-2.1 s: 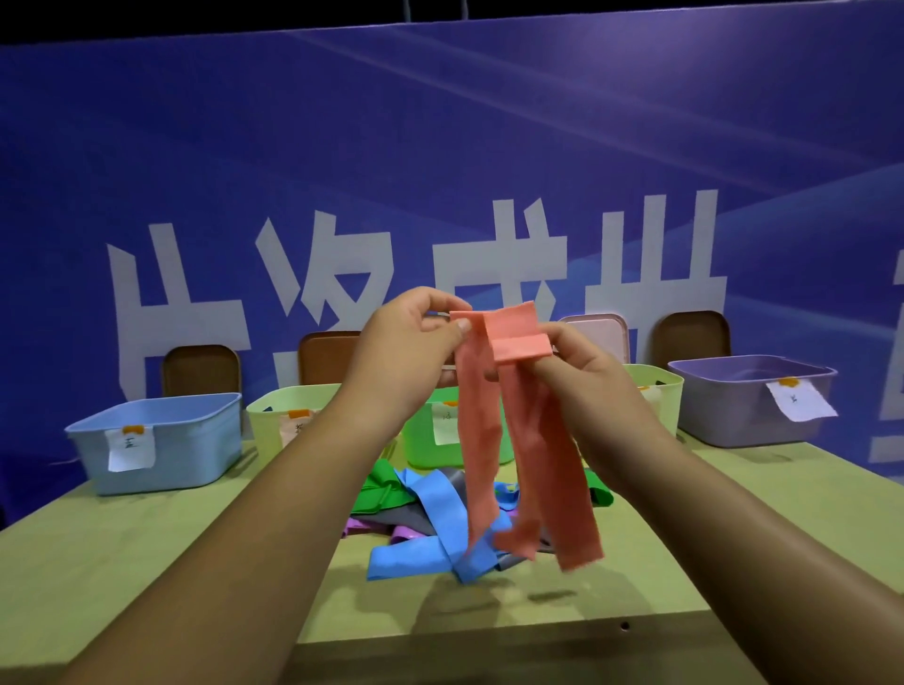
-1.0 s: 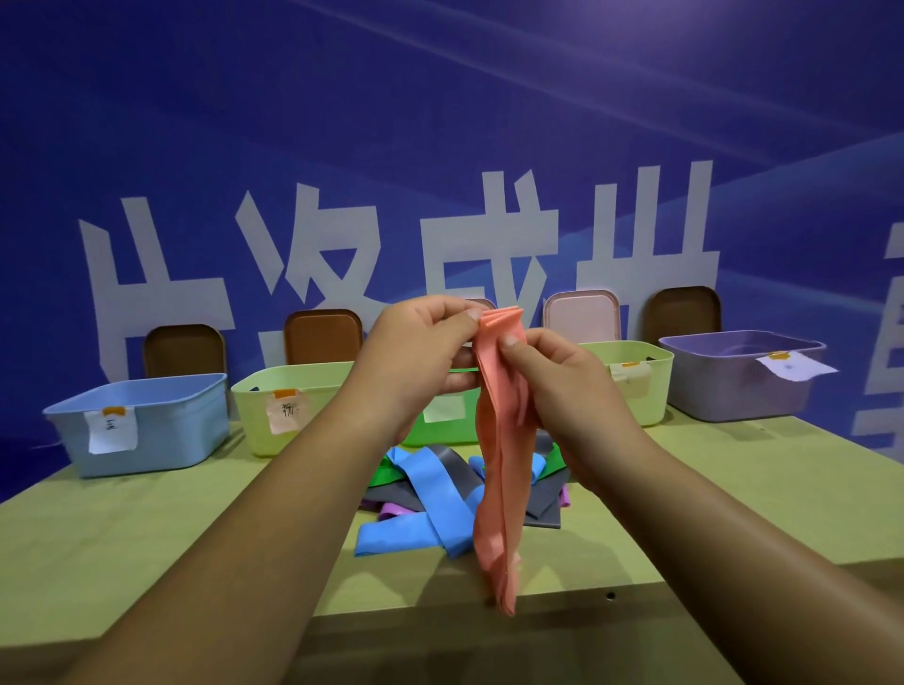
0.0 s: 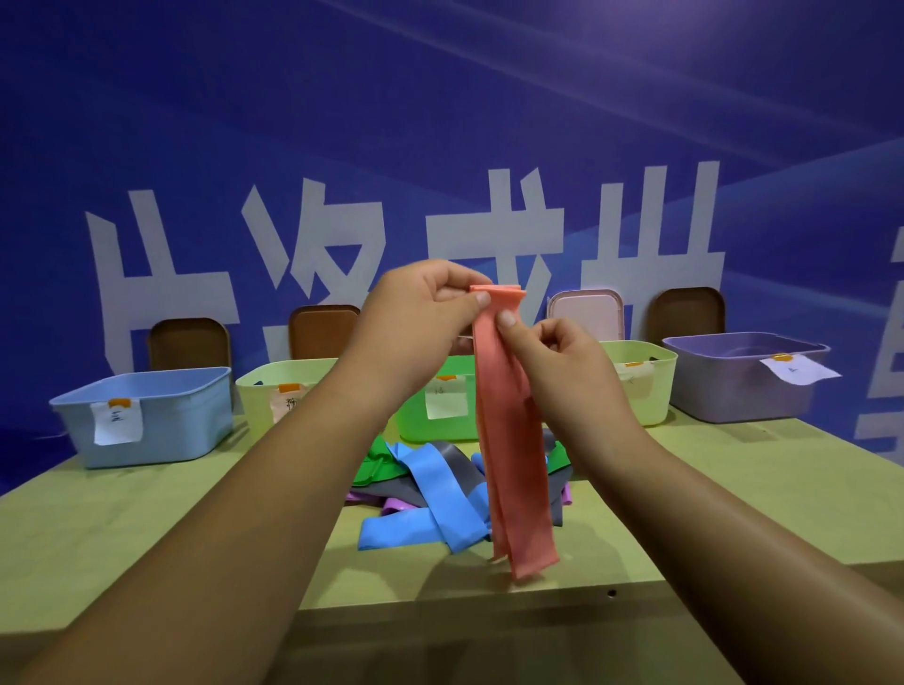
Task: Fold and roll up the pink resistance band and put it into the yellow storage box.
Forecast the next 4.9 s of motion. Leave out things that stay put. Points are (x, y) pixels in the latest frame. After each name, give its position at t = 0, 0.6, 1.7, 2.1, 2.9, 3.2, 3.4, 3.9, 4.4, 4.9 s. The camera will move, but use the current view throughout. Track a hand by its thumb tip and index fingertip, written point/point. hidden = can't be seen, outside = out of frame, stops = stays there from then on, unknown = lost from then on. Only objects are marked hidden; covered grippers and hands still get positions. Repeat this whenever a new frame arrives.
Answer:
pink resistance band: (511, 424) (479, 403) (440, 435) (437, 405) (436, 415) (422, 419) (416, 434) (422, 428) (413, 412) (403, 421)
left hand: (475, 299)/(485, 291) (451, 260)/(459, 244) (421, 295)/(425, 284) (411, 283)/(415, 274) (405, 278)/(409, 269) (406, 276)/(412, 266) (405, 285)/(412, 273) (404, 288)/(411, 276) (401, 291)/(406, 281) (405, 304)/(410, 296)
right hand: (507, 309)/(522, 353) (473, 301)/(468, 332) (441, 366)/(432, 388) (454, 390)/(461, 380) (455, 392)/(457, 396) (456, 390)/(424, 395) (450, 399)/(417, 403) (435, 406)/(429, 400) (416, 403)/(435, 350) (405, 401)/(445, 326)

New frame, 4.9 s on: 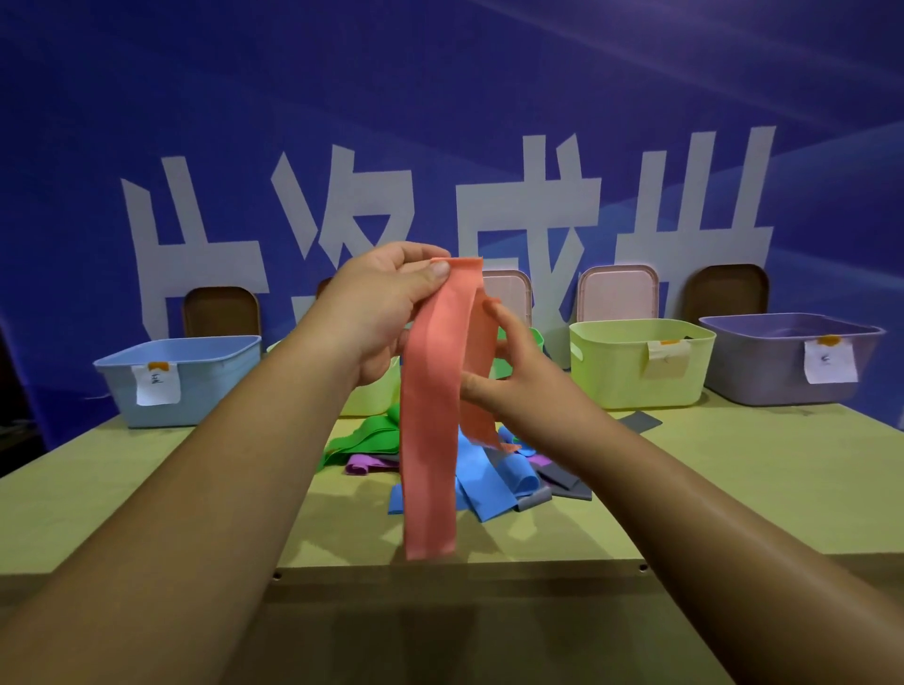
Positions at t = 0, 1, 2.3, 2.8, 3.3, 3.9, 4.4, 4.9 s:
pink resistance band: (438, 388) (446, 385) (451, 375) (449, 385) (459, 447) (473, 465) (469, 479) (470, 481)
left hand: (443, 270)/(448, 262) (439, 272)/(448, 264) (422, 227)/(427, 220) (409, 229)/(415, 222) (424, 293)/(431, 285) (454, 343)/(458, 335) (446, 364)/(450, 356) (459, 368)/(465, 365)
right hand: (442, 368)/(482, 295) (510, 372)/(494, 384) (481, 383)/(449, 399) (457, 394)/(441, 393) (460, 453)/(438, 435) (482, 415)/(489, 429) (471, 385)/(473, 390) (479, 380)/(479, 380)

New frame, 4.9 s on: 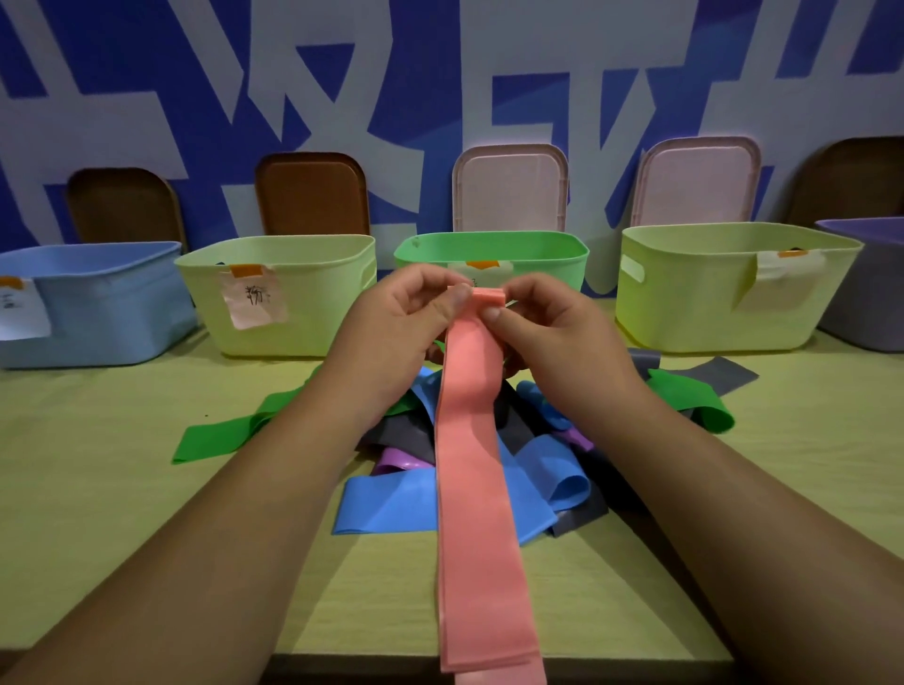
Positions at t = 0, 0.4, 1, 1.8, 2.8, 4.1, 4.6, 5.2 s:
left hand: (458, 290)/(468, 285) (460, 300)/(466, 296) (460, 298)/(468, 292) (463, 323)/(466, 296) (464, 320)/(467, 305) (461, 331)/(462, 304) (464, 336)/(463, 314) (462, 332)/(460, 307)

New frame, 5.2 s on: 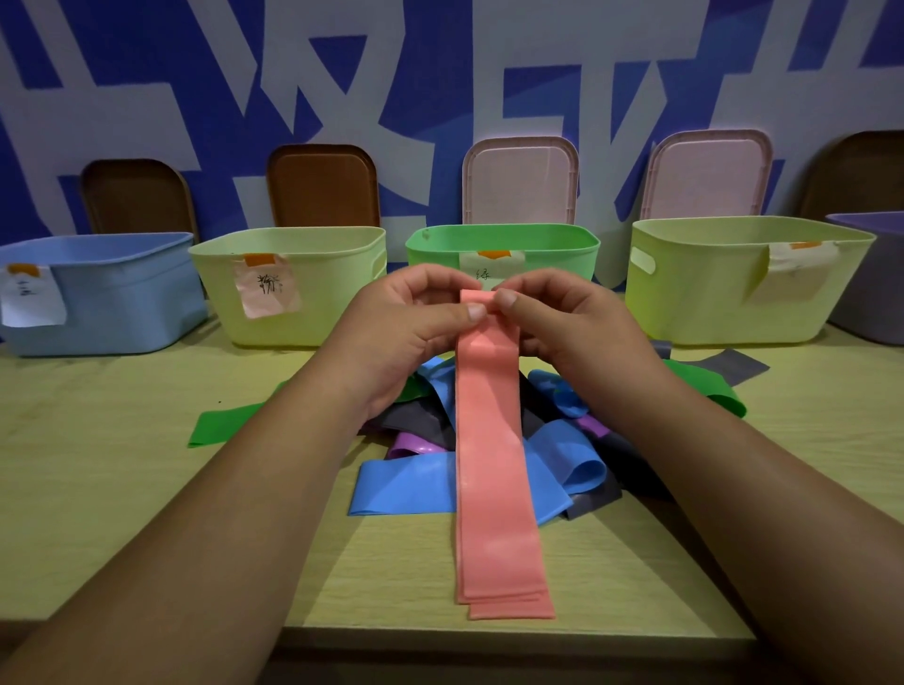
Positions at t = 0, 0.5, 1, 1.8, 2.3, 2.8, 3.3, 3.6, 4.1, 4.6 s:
pink resistance band: (492, 445) (492, 435) (491, 417) (485, 402) (490, 393) (483, 381) (486, 384) (483, 376) (487, 365) (488, 354)
left hand: (475, 319)/(474, 294) (481, 314)/(479, 303) (487, 320)/(483, 305) (473, 314)/(466, 289) (481, 318)/(475, 298) (477, 322)/(469, 293) (484, 320)/(483, 304) (479, 336)/(473, 299) (480, 337)/(487, 313) (480, 330)/(476, 292)
right hand: (504, 302)/(499, 300) (501, 321)/(501, 302) (505, 310)/(512, 295) (501, 300)/(500, 291) (504, 318)/(507, 291) (509, 294)/(509, 290) (501, 315)/(506, 300) (502, 304)/(501, 298) (504, 323)/(503, 297) (509, 300)/(506, 293)

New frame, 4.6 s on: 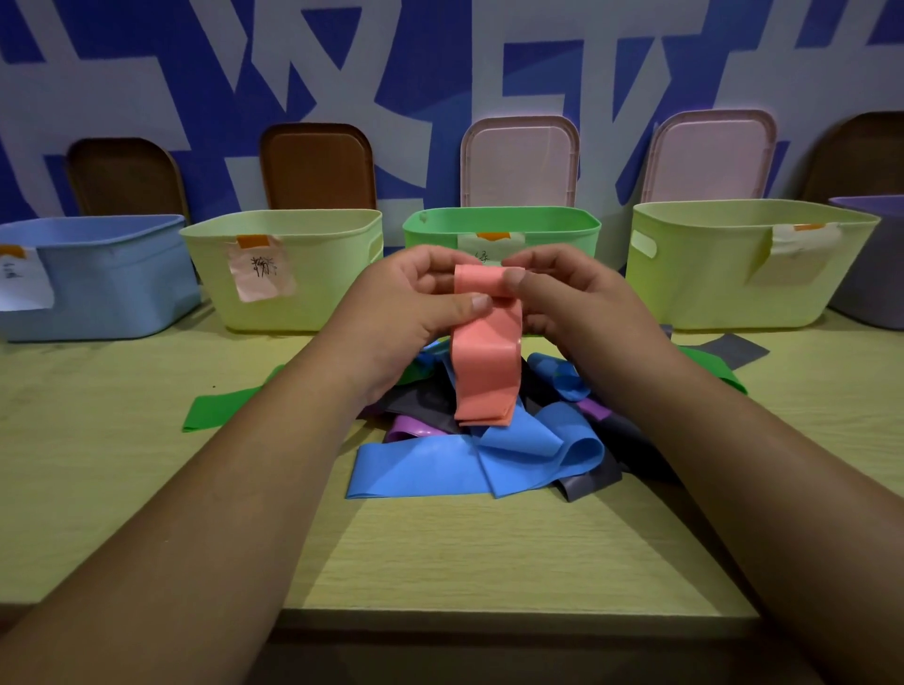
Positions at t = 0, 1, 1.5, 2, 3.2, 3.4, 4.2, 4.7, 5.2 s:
pink resistance band: (487, 336) (493, 305) (490, 298) (494, 295) (465, 293) (481, 286) (485, 278) (496, 281) (494, 284)
left hand: (479, 311)/(475, 273) (474, 277)/(480, 257) (483, 285)/(479, 255) (491, 293)/(498, 274) (470, 247)/(477, 264) (471, 254)/(481, 243) (489, 270)/(467, 240) (509, 299)/(487, 261) (524, 319)/(499, 265)
right hand: (509, 280)/(506, 274) (515, 289)/(525, 245) (513, 289)/(527, 250) (519, 296)/(530, 265) (495, 281)/(508, 265) (519, 262)/(504, 262) (517, 269)/(507, 243) (512, 272)/(508, 258) (500, 285)/(517, 258)

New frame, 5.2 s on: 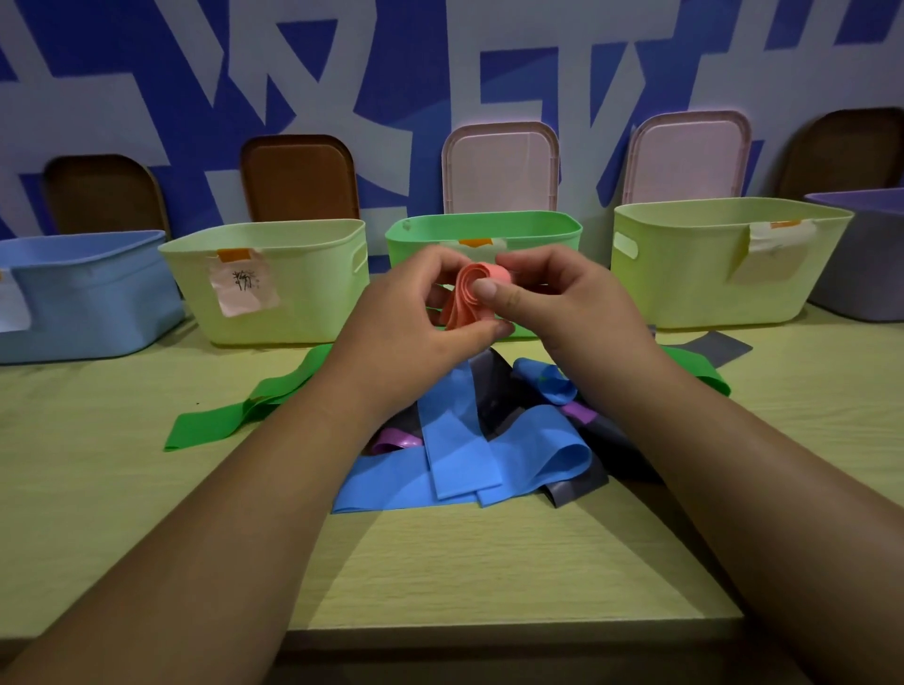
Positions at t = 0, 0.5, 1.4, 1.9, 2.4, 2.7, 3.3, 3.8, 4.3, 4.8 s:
pink resistance band: (475, 291) (464, 279) (476, 289) (478, 286) (473, 275) (467, 274) (472, 282) (473, 280) (474, 282) (477, 288)
left hand: (506, 325)/(479, 272) (469, 293)/(465, 250) (477, 307)/(476, 266) (468, 287)/(466, 266) (463, 298)/(461, 265) (456, 282)/(444, 262) (460, 289)/(448, 250) (459, 294)/(444, 257) (461, 297)/(447, 261) (462, 303)/(447, 269)
right hand: (481, 292)/(498, 265) (498, 269)/(490, 261) (500, 253)/(489, 289) (495, 281)/(493, 269) (500, 284)/(500, 266) (482, 297)/(495, 268) (503, 273)/(486, 270) (507, 268)/(509, 270) (490, 295)/(490, 269) (500, 289)/(510, 286)

